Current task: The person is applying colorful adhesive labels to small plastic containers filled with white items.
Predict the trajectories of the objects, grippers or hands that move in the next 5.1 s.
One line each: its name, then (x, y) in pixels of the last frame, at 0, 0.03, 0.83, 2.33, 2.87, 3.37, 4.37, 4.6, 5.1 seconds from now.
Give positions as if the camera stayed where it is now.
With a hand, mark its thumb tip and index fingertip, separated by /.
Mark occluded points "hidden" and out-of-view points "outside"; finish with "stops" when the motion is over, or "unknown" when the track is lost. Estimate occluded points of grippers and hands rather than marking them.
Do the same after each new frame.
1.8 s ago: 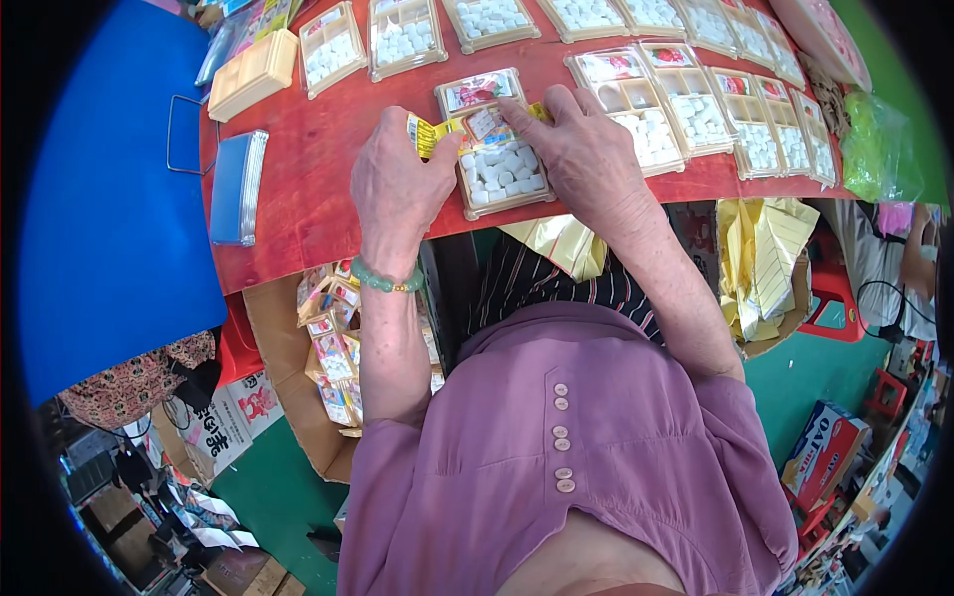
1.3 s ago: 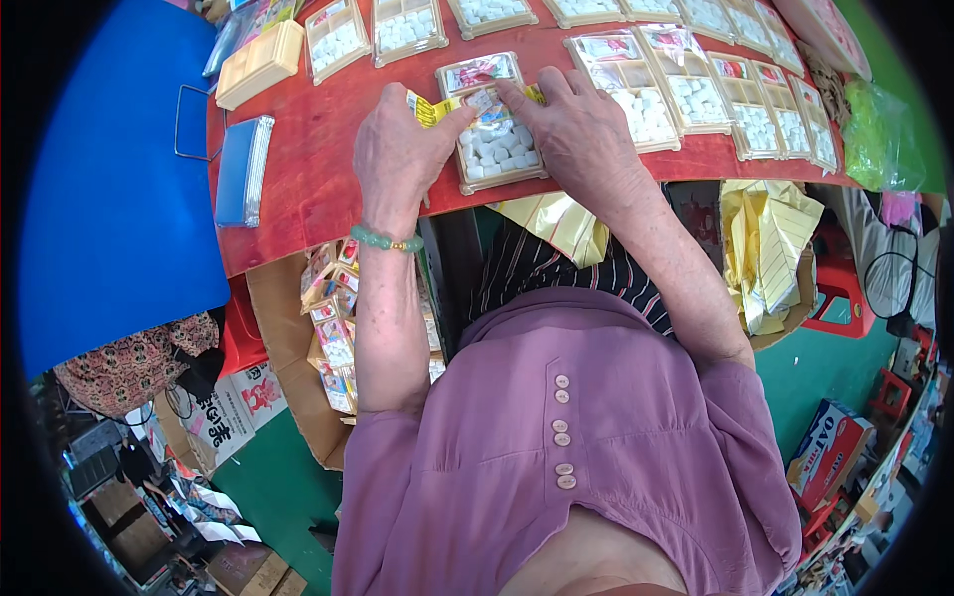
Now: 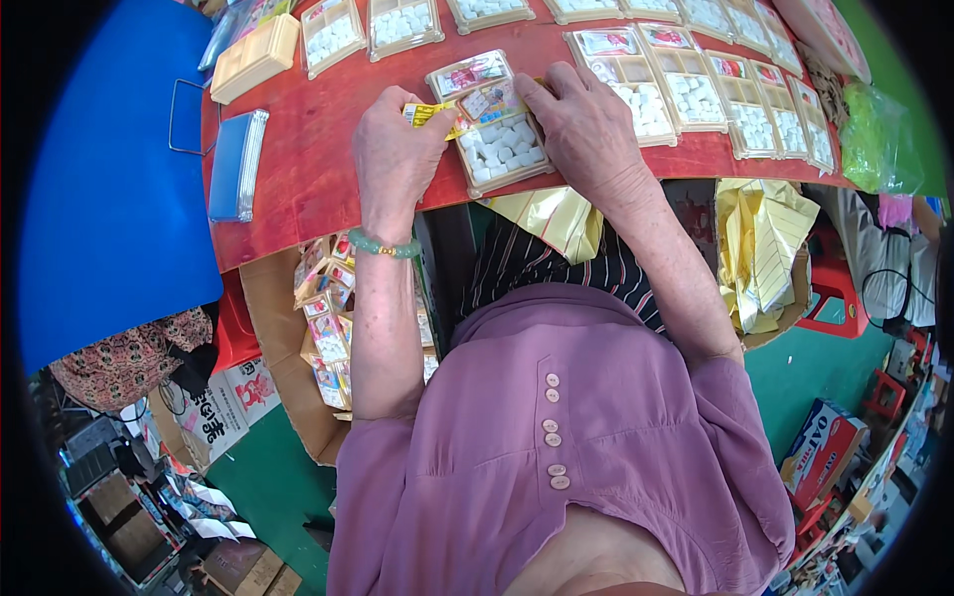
beige plastic container of white pieces: (489, 124) (489, 124) (488, 122) (495, 114) (490, 112) (434, 147) (489, 185) (521, 197) (554, 243)
colorful yellow adhesive label: (486, 103) (486, 103) (486, 100) (495, 91) (490, 88) (438, 132) (492, 196) (517, 214) (527, 269)
left hand: (450, 111)/(422, 120) (450, 111)/(422, 120) (448, 109)/(421, 117) (461, 93)/(443, 102) (462, 93)/(439, 96) (398, 150)/(370, 159) (457, 217)/(411, 213) (492, 231)/(444, 215) (504, 255)/(510, 240)
right hand: (540, 112)/(522, 81) (541, 112)/(524, 81) (530, 173)/(557, 158) (532, 145)/(541, 149) (532, 144)/(538, 152) (506, 182)/(524, 161) (518, 199)/(498, 185) (536, 221)/(514, 190) (563, 268)/(543, 234)

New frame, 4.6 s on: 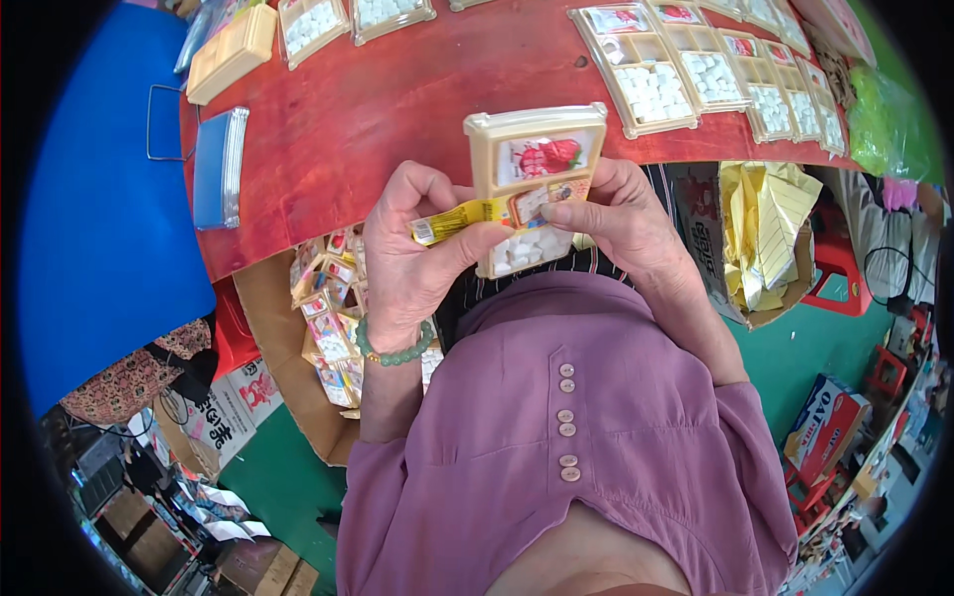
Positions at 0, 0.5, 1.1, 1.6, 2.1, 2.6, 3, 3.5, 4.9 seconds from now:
beige plastic container of white pieces: (532, 186) (569, 235) (574, 373) (573, 304) (535, 291) (572, 303) (580, 309) (593, 296) (337, 303)
colorful yellow adhesive label: (529, 204) (541, 264) (566, 346) (578, 284) (538, 272) (559, 281) (570, 280) (588, 269) hidden
left hand: (502, 225)/(448, 208) (516, 250)/(522, 233) (560, 326)/(579, 294) (437, 261)/(436, 247) (496, 288)/(490, 243) (548, 304)/(553, 267) (562, 304)/(567, 265) (557, 293)/(571, 258) (335, 299)/(309, 293)
right hand: (550, 211)/(524, 178) (580, 261)/(557, 225) (589, 348)/(570, 336) (590, 308)/(577, 287) (566, 289)/(547, 264) (583, 290)/(571, 277) (573, 316)/(579, 275) (580, 288)/(578, 248) (662, 145)/(682, 110)

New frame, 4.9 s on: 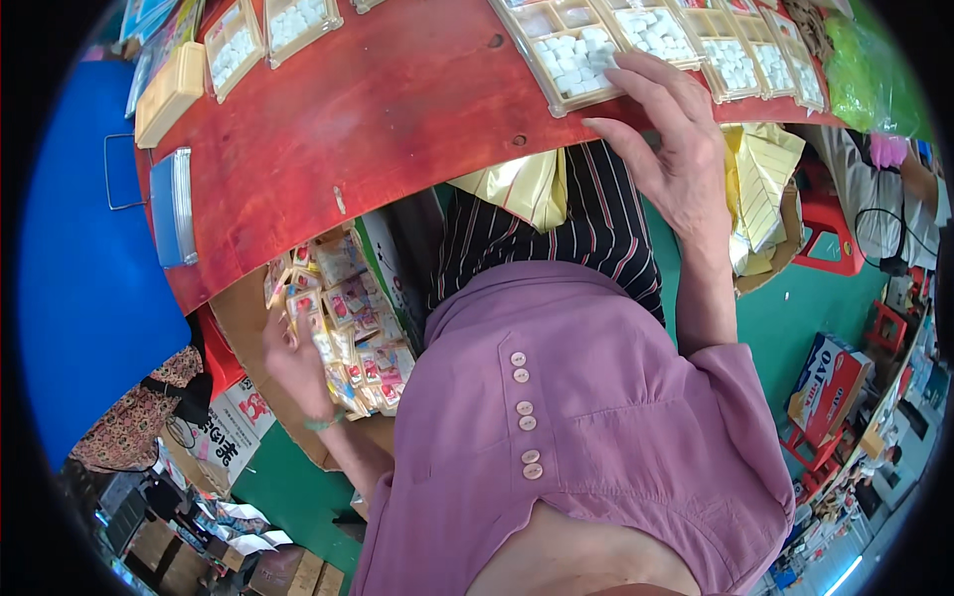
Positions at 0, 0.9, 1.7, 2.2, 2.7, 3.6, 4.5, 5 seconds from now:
beige plastic container of white pieces: (563, 51) (509, 76) stops
colorful yellow adhesive label: hidden (447, 195) (433, 193) (431, 192) (436, 195) (453, 202) (496, 189) (496, 189)
pale yellow label backing sheet: (519, 186) (501, 192) (496, 184) (493, 184) (493, 181) (503, 180) (534, 169) (533, 169)
left hand: (302, 313)/(279, 310) (439, 204)/(441, 202) (457, 226)/(457, 218) (429, 203)/(434, 202) (424, 200)/(426, 191) (422, 211)/(447, 202) (475, 220)/(495, 225) (477, 221)/(501, 229)
right hand: (601, 119)/(620, 76) (538, 231)/(550, 210) (500, 238)/(489, 189) (480, 220)/(467, 159) (470, 219)/(446, 171) (467, 227)/(455, 193) (499, 236)/(501, 215) (507, 233)/(502, 218)

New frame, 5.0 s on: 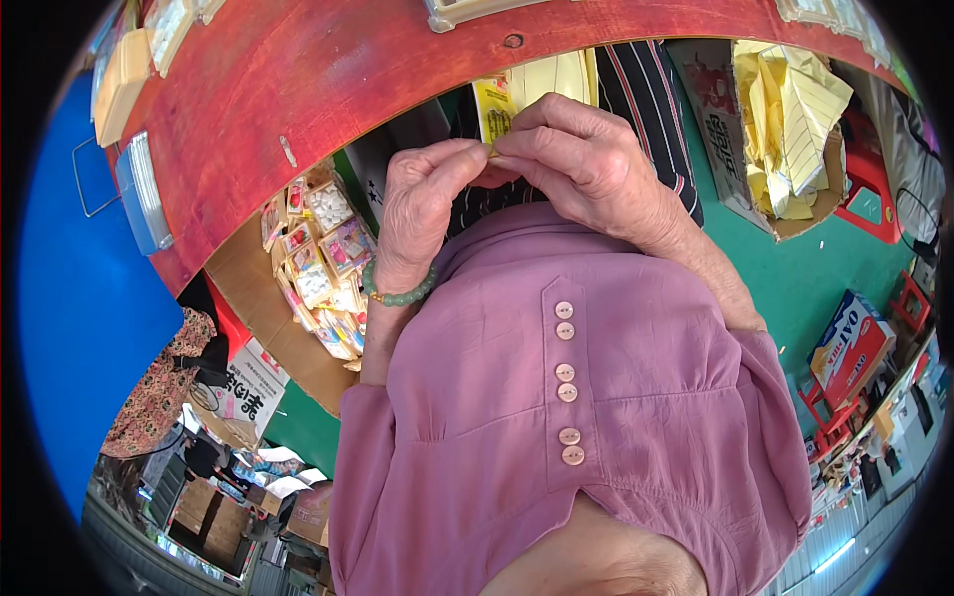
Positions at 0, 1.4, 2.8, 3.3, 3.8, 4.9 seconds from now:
colorful yellow adhesive label: (493, 110) (716, 121) (459, 184) (431, 206) (429, 230) outside
pale yellow label backing sheet: (543, 83) (512, 111) (489, 115) stops
left hand: (473, 151)/(506, 159) (427, 150)/(408, 151) (432, 232)/(424, 215) (346, 254)/(353, 211) (316, 286)/(334, 232) outside
right hand: (513, 165)/(504, 147) (761, 139)/(750, 139) (499, 223)/(512, 221) (544, 136)/(544, 103) (520, 147)/(518, 156) outside

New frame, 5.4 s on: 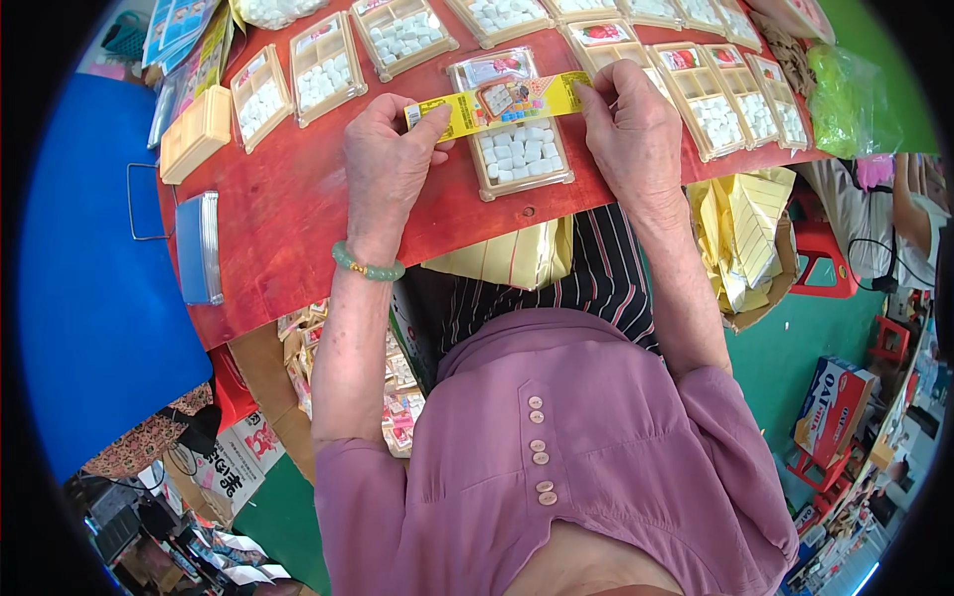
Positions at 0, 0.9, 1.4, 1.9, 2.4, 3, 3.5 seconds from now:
beige plastic container of white pieces: (510, 122) (510, 122) (510, 122) (509, 123) (510, 126) (517, 129) (532, 135)
colorful yellow adhesive label: (501, 103) (502, 100) (505, 101) (509, 104) (518, 107) (520, 111) (533, 113)
left hand: (443, 104)/(434, 113) (450, 100)/(437, 111) (470, 102)/(438, 115) (471, 107)/(448, 106) (472, 115)/(449, 122) (474, 130)/(455, 122) (490, 123)/(460, 118)
right hand: (582, 89)/(601, 92) (581, 86)/(599, 88) (582, 90)/(601, 90) (585, 97)/(602, 96) (589, 101)/(603, 96) (593, 105)/(607, 104) (611, 112)/(622, 112)

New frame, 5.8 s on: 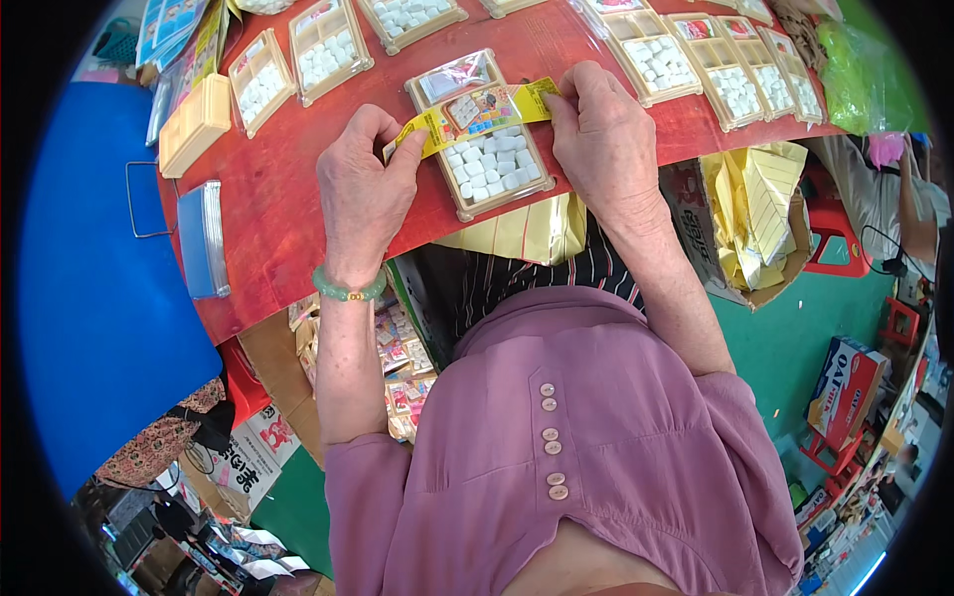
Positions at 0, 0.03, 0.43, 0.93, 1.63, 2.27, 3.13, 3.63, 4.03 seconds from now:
beige plastic container of white pieces: (480, 134) (479, 134) (485, 129) (476, 127) (480, 139) (483, 145) (479, 146) (465, 215) (502, 226)
colorful yellow adhesive label: (475, 115) (475, 115) (481, 109) (467, 116) (479, 135) (482, 143) (485, 134) (473, 195) (505, 219)
left hand: (417, 133)/(392, 145) (417, 133)/(391, 146) (427, 133)/(401, 147) (429, 132)/(403, 145) (427, 170)/(417, 176) (435, 182)/(431, 189) (451, 154)/(428, 176) (425, 227)/(407, 252) (464, 250)/(434, 280)
right hand: (550, 97)/(571, 91) (550, 97)/(571, 91) (558, 101)/(577, 79) (491, 168)/(490, 93) (481, 232)/(475, 134) (520, 210)/(485, 153) (514, 192)/(492, 139) (505, 277)/(471, 219) (562, 223)/(559, 198)

